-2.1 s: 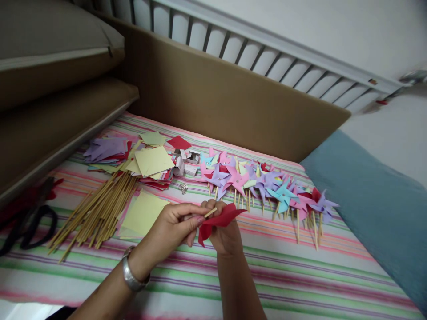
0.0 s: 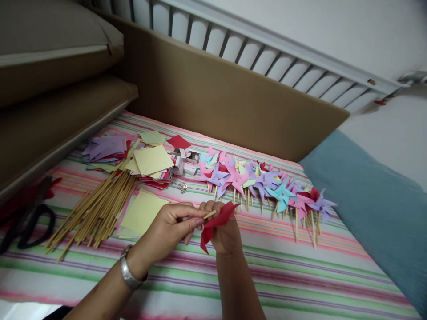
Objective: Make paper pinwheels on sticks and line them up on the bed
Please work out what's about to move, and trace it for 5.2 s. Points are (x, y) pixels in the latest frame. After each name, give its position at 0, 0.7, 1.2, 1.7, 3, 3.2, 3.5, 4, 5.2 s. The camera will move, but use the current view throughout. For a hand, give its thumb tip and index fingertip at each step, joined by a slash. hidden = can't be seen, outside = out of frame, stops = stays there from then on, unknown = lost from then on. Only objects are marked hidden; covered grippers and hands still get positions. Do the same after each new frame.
red paper pinwheel on a wooden stick: (218, 220) (216, 219) (205, 211) (184, 191) (220, 182) (218, 185) (220, 187) (221, 189) (263, 189)
left hand: (204, 219)/(210, 217) (203, 220)/(209, 218) (198, 212)/(202, 210) (186, 199)/(185, 198) (205, 196)/(197, 181) (215, 202)/(206, 186) (218, 206)/(211, 194) (218, 205)/(211, 199) (209, 209)/(202, 199)
right hand: (222, 216)/(216, 214) (214, 216)/(214, 214) (207, 210)/(211, 203) (201, 200)/(195, 195) (214, 223)/(215, 228) (216, 227)/(216, 231) (215, 231)/(216, 236) (216, 235)/(217, 239) (264, 218)/(261, 223)

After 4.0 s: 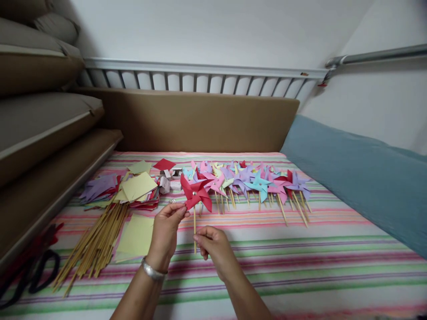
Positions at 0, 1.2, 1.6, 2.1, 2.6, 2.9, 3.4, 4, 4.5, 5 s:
red paper pinwheel on a wooden stick: (195, 195) (244, 185) stops
pale yellow pinwheel paper: (136, 236) (136, 236) (136, 236) (136, 236) (138, 236) (136, 235) (160, 209) (157, 214) (153, 211) (154, 210)
left hand: (187, 207)/(184, 205) (188, 214)/(185, 208) (137, 203)/(136, 199) (119, 208)/(118, 206) (125, 209)/(125, 207) (128, 210)/(127, 208) (129, 206)/(131, 210) (152, 210)/(159, 204) stops
right hand: (195, 235)/(198, 238) (250, 212)/(249, 217) (213, 209)/(212, 210) (149, 243)/(150, 232) (141, 257)/(143, 239) (133, 253)/(141, 233) (165, 212)/(164, 212) (175, 220)/(165, 215) (163, 226)/(157, 220) (159, 230)/(151, 226)

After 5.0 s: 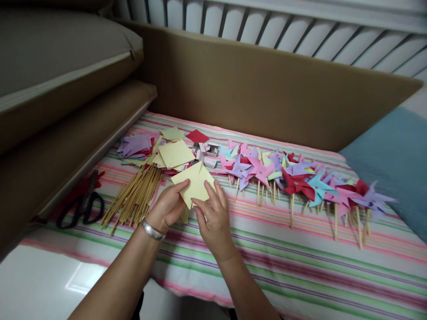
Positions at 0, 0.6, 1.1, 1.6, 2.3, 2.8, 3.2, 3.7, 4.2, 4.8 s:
pale yellow pinwheel paper: (195, 184) (196, 188) (200, 194) (202, 193) (204, 203) (205, 198) (189, 189) (192, 190) (203, 195) (203, 196)
left hand: (191, 180)/(197, 175) (198, 186)/(200, 180) (206, 191)/(205, 187) (212, 199)/(209, 190) (207, 205)/(207, 192) (205, 197)/(205, 196) (190, 188)/(189, 187) (193, 191)/(192, 191) (204, 203)/(205, 201) (203, 202)/(202, 204)
right hand: (200, 206)/(191, 200) (200, 204)/(196, 204) (205, 199)/(206, 202) (208, 199)/(208, 201) (207, 204)/(210, 187) (210, 197)/(215, 184) (202, 213)/(194, 202) (201, 207)/(197, 206) (205, 202)/(204, 204) (205, 205)/(204, 206)

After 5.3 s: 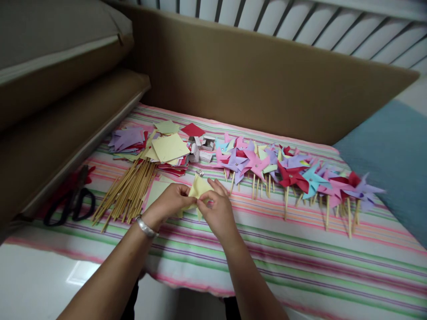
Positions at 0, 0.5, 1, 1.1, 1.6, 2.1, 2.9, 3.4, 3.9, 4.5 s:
pale yellow pinwheel paper: (199, 191) (204, 206) (212, 196) (211, 194) (198, 189) (184, 185) (194, 193) (194, 193) (195, 194) (200, 207)
left hand: (198, 199)/(193, 201) (200, 212)/(196, 215) (207, 193)/(207, 190) (209, 194)/(209, 192) (199, 188)/(198, 186) (185, 182)/(184, 180) (197, 197)/(198, 195) (196, 198)/(197, 198) (198, 199)/(196, 200) (199, 211)/(195, 213)
right hand: (200, 200)/(199, 202) (204, 208)/(202, 186) (214, 192)/(217, 180) (213, 190)/(217, 180) (209, 188)/(214, 178) (196, 202)/(191, 196) (198, 198)/(199, 200) (201, 196)/(198, 197) (201, 197)/(200, 198) (202, 209)/(197, 196)

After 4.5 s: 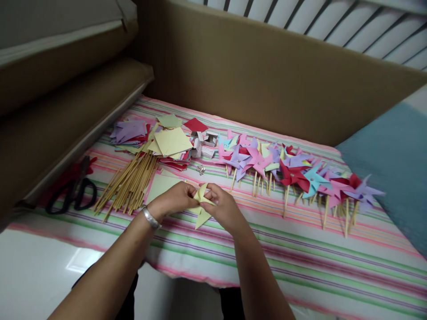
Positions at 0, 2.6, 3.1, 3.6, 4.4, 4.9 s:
pale yellow pinwheel paper: (202, 201) (195, 182) (193, 183) (199, 181) (194, 179) (198, 184)
left hand: (201, 205)/(197, 207) (198, 182)/(192, 182) (196, 183)/(192, 182) (200, 181)/(197, 182) (197, 179)/(196, 180) (200, 182)/(200, 179)

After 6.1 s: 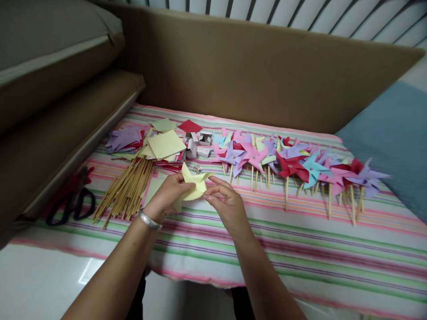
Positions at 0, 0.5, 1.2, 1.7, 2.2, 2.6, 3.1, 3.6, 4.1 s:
pale yellow pinwheel paper: (195, 185) (198, 187) (201, 189) (202, 187) (203, 185) (202, 192) (138, 163) (120, 162) (118, 165)
left hand: (198, 185)/(199, 182) (202, 188)/(203, 184) (206, 190)/(207, 187) (206, 187)/(206, 185) (207, 186)/(207, 182) (206, 194)/(208, 188) (140, 167)/(143, 161) (119, 166)/(120, 166) (119, 168)/(122, 169)
right hand: (205, 194)/(204, 194) (205, 193)/(204, 193) (207, 191)/(207, 192) (209, 189)/(212, 183) (207, 189)/(211, 177) (202, 194)/(209, 180) (202, 197)/(204, 191) (194, 173)/(193, 170) (195, 170)/(193, 170)

